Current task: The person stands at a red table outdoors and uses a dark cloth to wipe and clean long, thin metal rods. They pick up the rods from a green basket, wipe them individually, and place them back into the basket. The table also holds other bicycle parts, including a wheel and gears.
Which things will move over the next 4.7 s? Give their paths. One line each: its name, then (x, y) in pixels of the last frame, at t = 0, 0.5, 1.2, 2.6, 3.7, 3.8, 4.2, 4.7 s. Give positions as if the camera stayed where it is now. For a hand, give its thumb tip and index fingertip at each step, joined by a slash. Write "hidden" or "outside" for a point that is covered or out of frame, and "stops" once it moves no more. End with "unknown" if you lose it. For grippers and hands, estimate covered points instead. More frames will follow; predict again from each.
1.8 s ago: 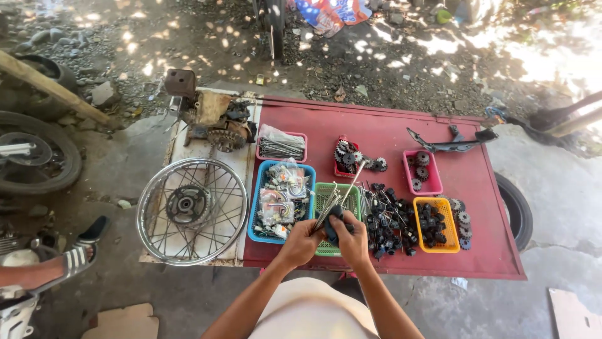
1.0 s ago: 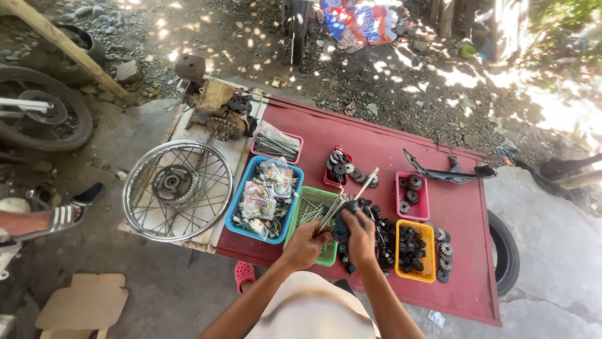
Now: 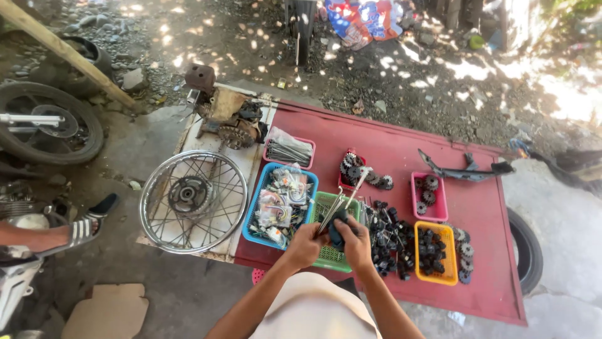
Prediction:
dark cloth: (338, 229) (379, 217) (381, 212) (343, 233) (374, 238) (375, 233) (343, 235) (358, 244)
bunch of thin metal rods: (328, 216) (325, 224) (352, 218) (301, 210) (355, 229) (354, 230) (326, 227) (330, 237)
thin metal rod: (351, 198) (345, 234) (380, 203) (349, 203) hidden hidden hidden hidden
thin metal rod: hidden hidden hidden hidden (367, 236) (367, 232) (350, 222) (349, 248)
left hand: (330, 237)/(331, 241) (326, 254)/(323, 252) (357, 243)/(355, 244) (303, 222)/(310, 229) (357, 243)/(366, 262) (357, 246)/(363, 264) (337, 249)/(337, 256) (337, 268)/(336, 264)
right hand: (334, 219)/(330, 226) (387, 209)/(381, 210) (381, 202)/(375, 210) (342, 231)/(341, 240) (368, 231)/(366, 235) (368, 226)/(366, 231) (341, 231)/(336, 232) (360, 235)/(351, 236)

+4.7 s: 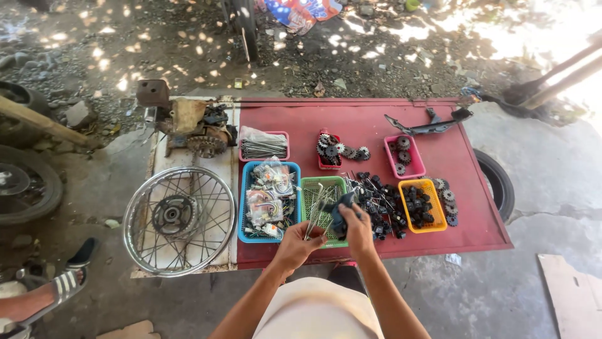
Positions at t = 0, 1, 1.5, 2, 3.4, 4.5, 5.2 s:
dark cloth: (341, 213) (372, 192) (350, 201) (340, 217) (359, 210) (360, 201) (380, 193)
bunch of thin metal rods: (314, 213) (346, 200) (320, 224) (307, 224) (332, 208) (330, 215) (360, 211)
thin metal rod: (335, 218) (370, 183) (340, 214) (330, 229) (358, 191) (350, 216) (376, 208)
left hand: (327, 239)/(326, 236) (366, 219)/(365, 216) (332, 237)/(334, 234) (323, 248)/(320, 244) (354, 231)/(350, 228) (346, 244)/(342, 243) (374, 233)/(376, 233)
right hand: (342, 204)/(334, 208) (370, 189)/(367, 194) (352, 198)/(345, 202) (341, 216)/(334, 218) (361, 209)/(354, 211) (363, 198)/(359, 201) (381, 188)/(374, 190)

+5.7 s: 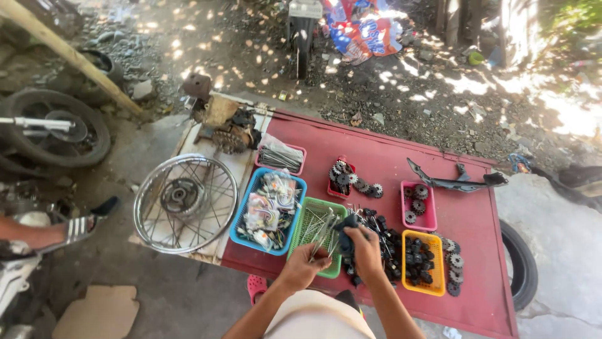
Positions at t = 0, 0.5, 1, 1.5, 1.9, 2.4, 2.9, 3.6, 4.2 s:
dark cloth: (347, 234) (308, 247) (329, 233) (345, 220) (335, 230) (357, 217) (349, 218) (352, 217) (335, 231)
bunch of thin metal rods: (322, 235) (297, 223) (305, 221) (318, 227) (317, 217) (327, 233) (318, 229) stops
thin metal rod: (338, 240) (322, 227) (337, 221) (339, 225) (345, 212) (344, 232) (336, 232) (336, 233) (341, 220)
left hand: (329, 263)/(329, 263) (301, 257)/(299, 251) (316, 249)/(315, 245) (331, 251)/(331, 248) (326, 242)/(327, 240) (330, 256)/(335, 256) (323, 254)/(325, 256) (326, 255)/(325, 251) (327, 252)/(325, 249)
right hand: (348, 230)/(341, 229) (310, 243)/(303, 242) (329, 229)/(325, 231) (346, 217)/(339, 219) (336, 226)/(330, 228) (361, 215)/(355, 218) (352, 213)/(346, 212) (354, 209)/(347, 215) (333, 225)/(330, 230)

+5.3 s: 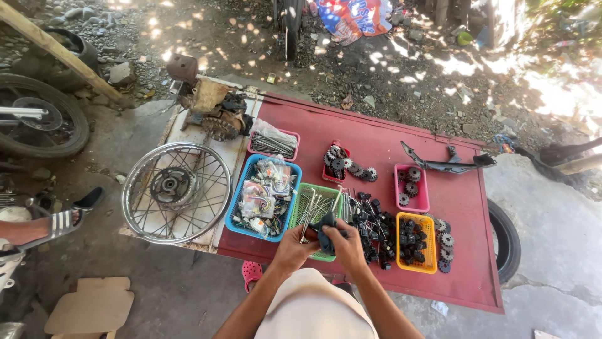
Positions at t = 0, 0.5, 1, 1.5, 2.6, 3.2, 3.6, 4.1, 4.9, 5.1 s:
dark cloth: (325, 232) (322, 226) (330, 233) (327, 217) (339, 201) (364, 202) (354, 198) (355, 198) (335, 216) (356, 192)
bunch of thin metal rods: (309, 215) (303, 212) (292, 210) (315, 206) (314, 212) (333, 219) (324, 216) (325, 214) (313, 197) (322, 214)
thin metal rod: hidden hidden hidden (322, 213) (326, 224) (345, 223) (340, 218) (341, 217) (340, 192) (338, 216)
left hand: (325, 246)/(322, 239) (319, 237)/(318, 233) (286, 224)/(301, 227) (313, 224)/(320, 236) (316, 232)/(318, 234) (337, 239)/(341, 239) (331, 241)/(331, 242) (332, 238)/(332, 238) (328, 230)/(326, 222) (328, 236)/(331, 236)
right hand: (324, 224)/(320, 226) (320, 221)/(315, 223) (328, 234)/(330, 237) (318, 212)/(317, 213) (340, 197)/(334, 197) (365, 198)/(359, 202) (352, 195)/(346, 196) (356, 193)/(347, 197) (329, 212)/(325, 215) (357, 188)/(352, 188)

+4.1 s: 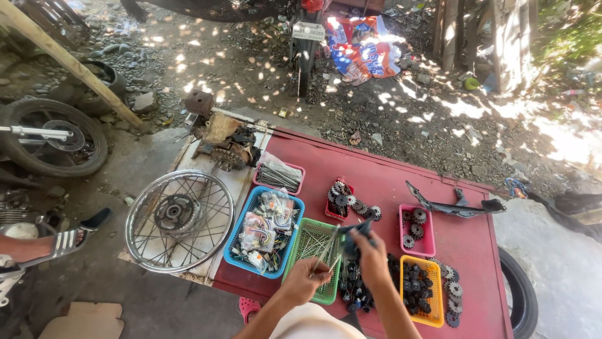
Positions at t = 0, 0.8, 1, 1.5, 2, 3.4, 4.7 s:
dark cloth: (355, 237) (333, 254) (356, 231) (354, 230) (355, 226) (355, 231) (336, 244)
bunch of thin metal rods: (324, 251) (312, 234) (320, 252) (320, 252) (320, 244) (313, 245) (316, 232)
thin metal rod: (340, 256) (339, 230) (336, 255) (335, 254) (335, 250) (333, 250) (342, 217)
left hand: (329, 278)/(330, 278) (325, 269)/(324, 261) (325, 276)/(329, 276) (325, 275)/(328, 276) (324, 272)/(326, 273) (322, 272)/(322, 272) (323, 254)/(325, 258)
right hand: (356, 232)/(347, 235) (328, 250)/(324, 253) (357, 227)/(352, 227) (358, 223)/(352, 225) (357, 220)/(351, 218) (356, 225)/(352, 226) (329, 239)/(329, 243)

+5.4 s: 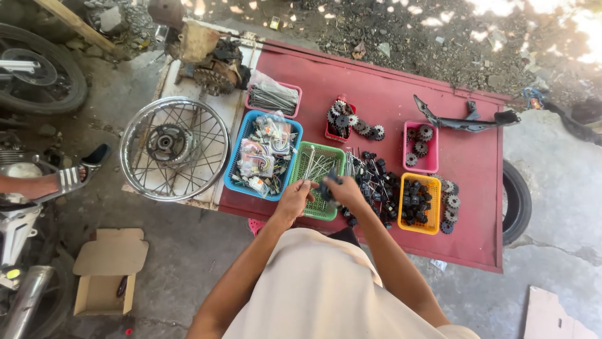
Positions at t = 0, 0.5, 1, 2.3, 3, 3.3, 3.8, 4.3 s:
dark cloth: (329, 186) (328, 181) (327, 179) (363, 157) (359, 165) (358, 165) (343, 184) (338, 186)
bunch of thin metal rods: (309, 168) (313, 190) (305, 176) (326, 182) (326, 186) (325, 183) (326, 179) (319, 166)
thin metal rod: hidden (322, 174) (326, 165) (341, 186) (341, 188) (340, 189) (352, 163) (357, 160)
left hand: (307, 183)/(317, 187) (315, 190)/(323, 206) (308, 194)/(314, 202) (331, 204)/(331, 211) (333, 212)/(333, 210) (333, 208)/(330, 210) (328, 204)/(332, 208) (333, 199)/(329, 198)
right hand: (323, 181)/(326, 190) (319, 177)/(324, 183) (335, 165)/(327, 172) (370, 156)/(364, 150) (367, 165)/(360, 161) (364, 164)/(358, 160) (345, 182)/(340, 174) (342, 184)/(336, 176)

